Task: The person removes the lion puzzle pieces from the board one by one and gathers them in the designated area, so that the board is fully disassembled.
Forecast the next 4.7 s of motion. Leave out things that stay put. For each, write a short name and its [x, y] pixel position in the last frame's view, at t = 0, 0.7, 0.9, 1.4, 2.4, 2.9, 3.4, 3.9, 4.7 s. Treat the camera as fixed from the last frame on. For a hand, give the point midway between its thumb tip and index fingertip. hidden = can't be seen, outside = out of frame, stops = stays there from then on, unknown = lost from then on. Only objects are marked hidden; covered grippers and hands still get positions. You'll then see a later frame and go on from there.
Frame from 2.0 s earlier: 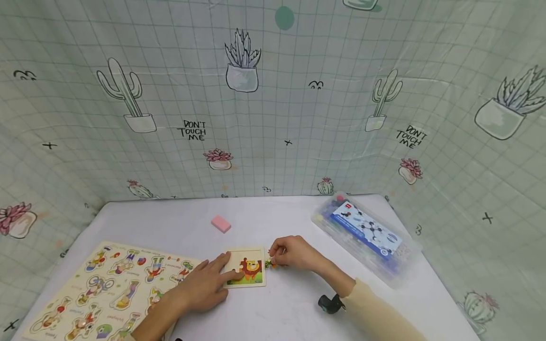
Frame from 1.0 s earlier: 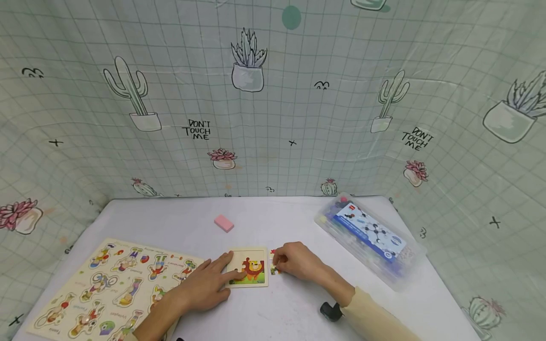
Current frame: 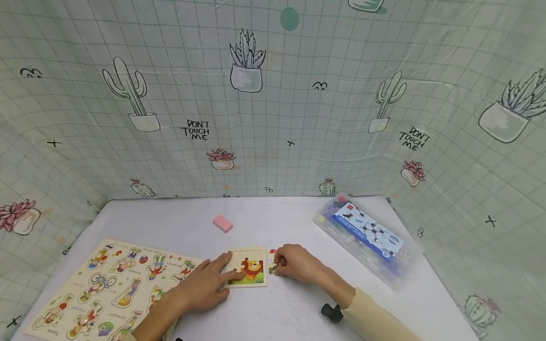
right hand: [278, 267] [278, 267] [276, 265] [259, 261] [252, 263] stops

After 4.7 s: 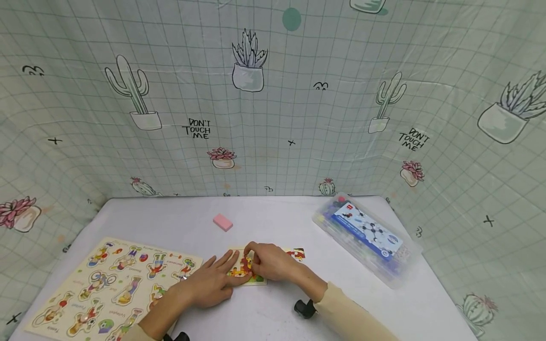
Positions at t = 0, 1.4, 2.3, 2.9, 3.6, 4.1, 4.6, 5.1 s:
lion puzzle piece with red-brown mane: [247, 263] [248, 265] [278, 257] [287, 267] stops
right hand: [251, 259] [248, 259] [281, 250] [289, 258] stops

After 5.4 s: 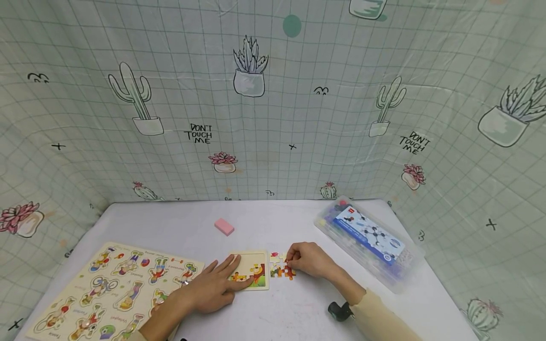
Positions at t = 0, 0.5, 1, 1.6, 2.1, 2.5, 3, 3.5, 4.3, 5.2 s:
lion puzzle piece with yellow face: [259, 270] [259, 270] [259, 270] [259, 270] [257, 269] [258, 269] [259, 269] [285, 260] [301, 269] [300, 270]
right hand: [290, 261] [290, 256] [282, 259] [259, 269] [259, 268] [260, 266] [260, 264] [289, 254] [304, 263] [302, 263]

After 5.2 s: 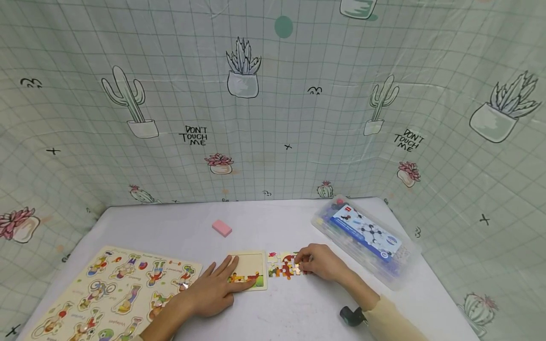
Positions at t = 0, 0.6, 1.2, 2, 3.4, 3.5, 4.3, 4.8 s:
right hand: [300, 262] [298, 264] [298, 266] [295, 262] [243, 270] [244, 271] [238, 273] [238, 273]

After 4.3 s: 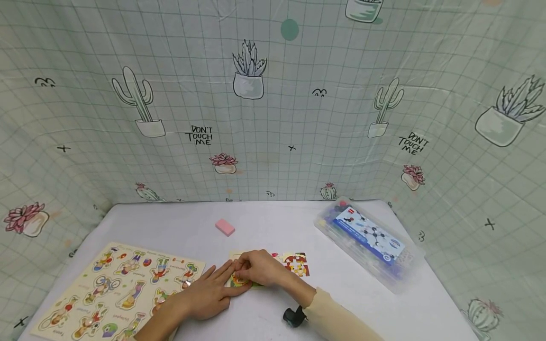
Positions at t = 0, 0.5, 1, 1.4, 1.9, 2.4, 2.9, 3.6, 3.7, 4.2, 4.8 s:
lion puzzle corner piece with cub: [238, 280] [238, 280] [262, 274] [276, 282] [276, 286] stops
right hand: [240, 272] [240, 272] [264, 264] [279, 273] [279, 277] [279, 278] [278, 278] [279, 275] [278, 272] [268, 269] [251, 271]

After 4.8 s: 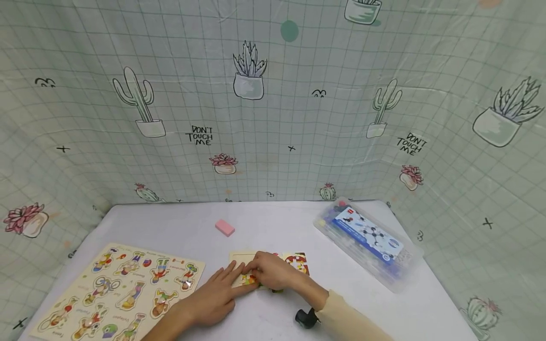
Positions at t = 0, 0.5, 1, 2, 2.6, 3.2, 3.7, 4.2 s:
lion puzzle edge piece with body and grass: [248, 280] [249, 281] [248, 281] [259, 271] [291, 283] stops
right hand: [251, 271] [250, 271] [251, 270] [260, 264] [292, 276] [293, 279] stops

